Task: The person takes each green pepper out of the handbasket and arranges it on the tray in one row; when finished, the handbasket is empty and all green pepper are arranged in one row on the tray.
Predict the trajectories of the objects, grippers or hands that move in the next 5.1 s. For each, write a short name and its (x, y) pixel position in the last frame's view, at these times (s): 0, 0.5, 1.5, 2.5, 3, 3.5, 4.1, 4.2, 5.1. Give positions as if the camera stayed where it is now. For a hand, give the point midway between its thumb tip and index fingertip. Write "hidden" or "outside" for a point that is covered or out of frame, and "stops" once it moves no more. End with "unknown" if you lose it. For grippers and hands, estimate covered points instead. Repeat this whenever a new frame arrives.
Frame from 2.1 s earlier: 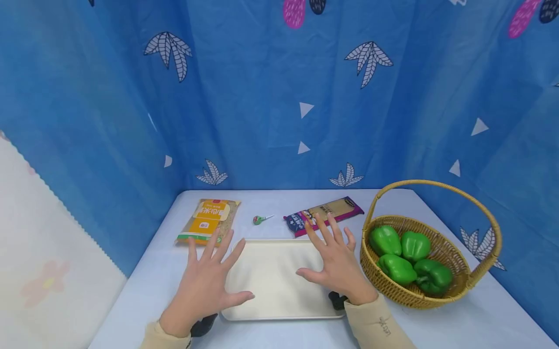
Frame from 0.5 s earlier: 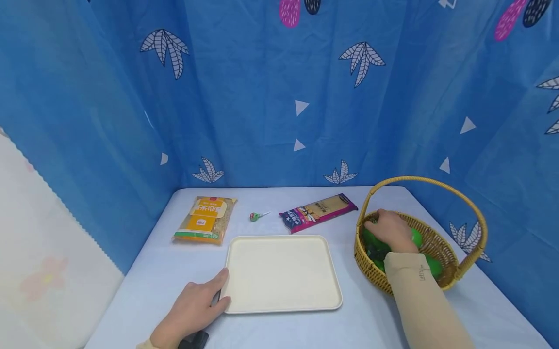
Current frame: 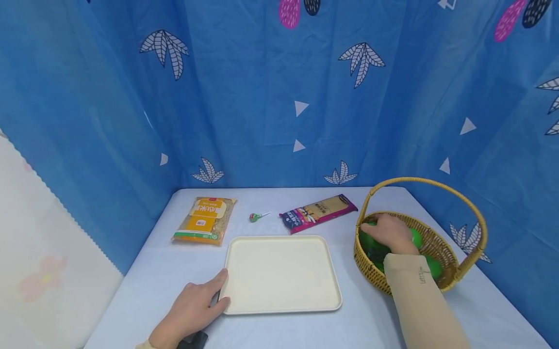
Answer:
green bell pepper: (372, 238) (372, 237) (373, 231) (333, 236) (251, 241) (240, 242) stops
right hand: (370, 229) (373, 223) (378, 228) (333, 238) (249, 244) (236, 244) (235, 244) (235, 245) (337, 210)

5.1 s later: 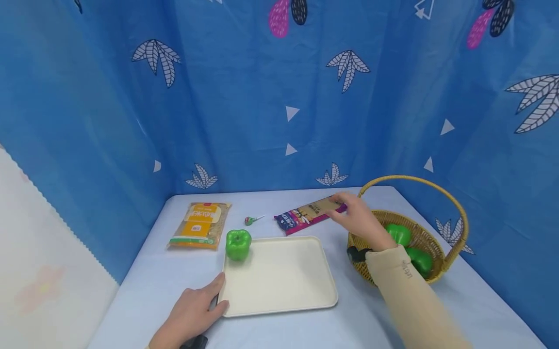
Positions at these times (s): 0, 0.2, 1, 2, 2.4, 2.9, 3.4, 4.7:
green bell pepper: (398, 236) (398, 236) hidden (365, 232) (365, 232) (364, 232) (366, 229) (373, 220)
right hand: (327, 209) (351, 213) (384, 219) (372, 222) (374, 223) (370, 223) (369, 224) (375, 218)

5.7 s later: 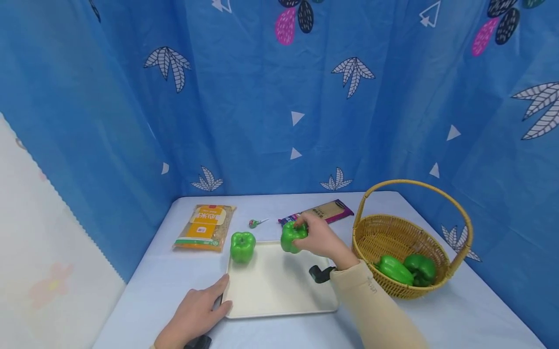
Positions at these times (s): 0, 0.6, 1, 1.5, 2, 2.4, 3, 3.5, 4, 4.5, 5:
green bell pepper: (293, 237) (269, 247) stops
green bell pepper: (395, 269) (395, 269) (395, 269) (395, 269) (395, 269) (395, 269) (390, 267) (387, 259) (381, 255) (376, 250) (378, 237)
right hand: (294, 238) (267, 247) (265, 248) (265, 242) (332, 217) (371, 224) (367, 256) (381, 231) (371, 239) (376, 231) (378, 231)

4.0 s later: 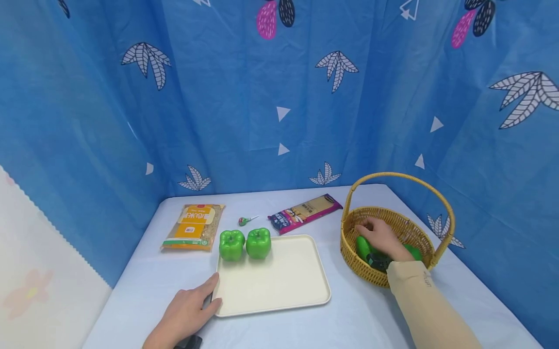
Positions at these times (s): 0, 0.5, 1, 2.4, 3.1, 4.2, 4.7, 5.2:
green bell pepper: (365, 247) (361, 242) (363, 229) (365, 226) (294, 239) (282, 240) stops
right hand: (358, 232) (364, 224) (365, 224) (368, 221) (295, 239) (281, 237) (337, 212) (380, 233)

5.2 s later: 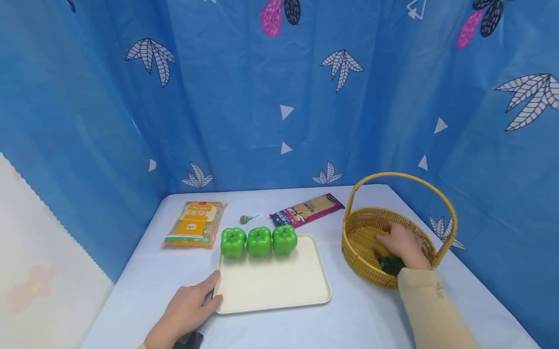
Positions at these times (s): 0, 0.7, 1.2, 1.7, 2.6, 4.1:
right hand: (382, 233) (393, 248) (379, 228) (378, 231) (378, 232) (373, 236)

